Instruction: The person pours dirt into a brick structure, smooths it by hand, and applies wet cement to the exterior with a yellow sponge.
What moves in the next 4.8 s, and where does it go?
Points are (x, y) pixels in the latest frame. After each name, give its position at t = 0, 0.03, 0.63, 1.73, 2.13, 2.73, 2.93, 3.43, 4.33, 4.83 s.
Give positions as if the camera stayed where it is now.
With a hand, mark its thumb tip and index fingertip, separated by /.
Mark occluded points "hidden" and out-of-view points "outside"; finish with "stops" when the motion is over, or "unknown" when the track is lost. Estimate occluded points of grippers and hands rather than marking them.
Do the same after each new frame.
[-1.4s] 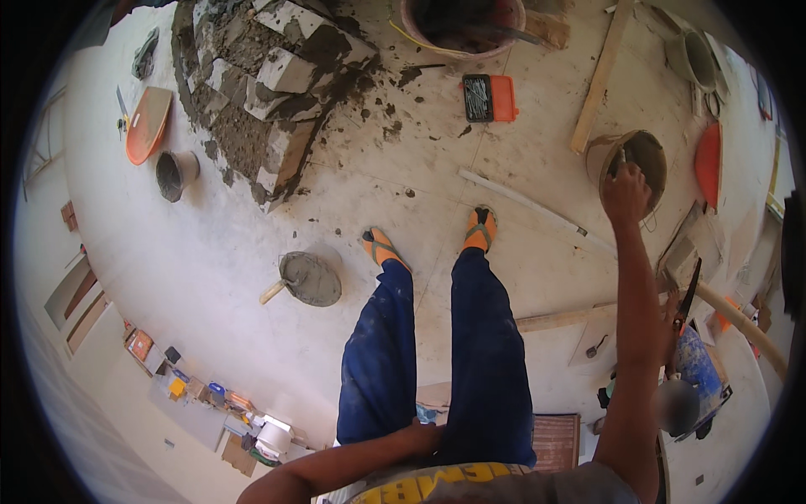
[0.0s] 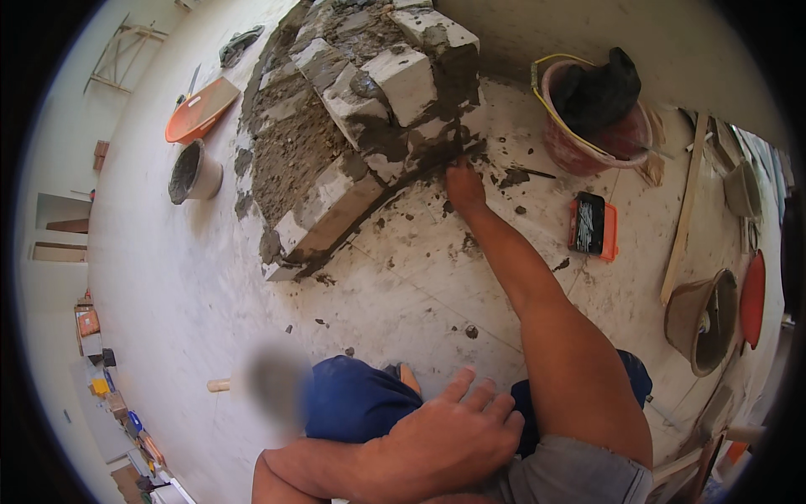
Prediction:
left hand: (492, 436)/(493, 421) (492, 437)/(491, 422) (492, 439)/(491, 419) (493, 450)/(500, 411) (495, 452)/(503, 419) (488, 446)/(505, 402) (487, 442)/(504, 391) (487, 440)/(508, 384) (494, 454)/(515, 401) (485, 455)/(503, 403)
right hand: (449, 177)/(454, 174) (447, 179)/(451, 175) (394, 134)/(407, 129) (388, 131)/(400, 138) (403, 154)/(410, 161) (454, 164)/(457, 160) (453, 153)/(458, 149) (450, 151)/(459, 146) (435, 170)/(455, 142) (422, 168)/(447, 147)

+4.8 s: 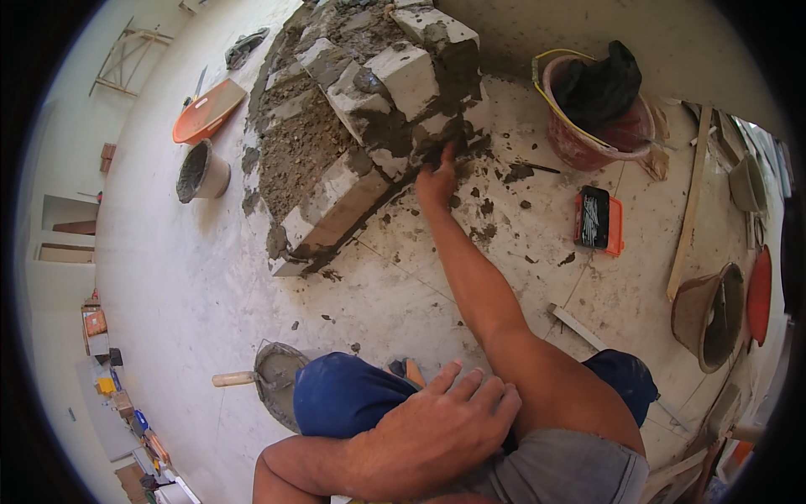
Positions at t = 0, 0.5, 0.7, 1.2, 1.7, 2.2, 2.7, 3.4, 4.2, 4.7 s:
left hand: (488, 448)/(506, 394) (483, 448)/(503, 400) (486, 443)/(508, 394) (485, 434)/(490, 411) (484, 438)/(490, 411) (493, 443)/(494, 412) (487, 429)/(478, 396) outside outside (161, 494)/(172, 495)
right hand: (427, 164)/(451, 143) (435, 174)/(454, 159) (432, 173)/(456, 154) (390, 201)/(415, 174) (382, 211)/(402, 182) (377, 212)/(397, 187) (419, 192)/(434, 171) (612, 397)/(632, 298) outside (197, 447)/(196, 404)

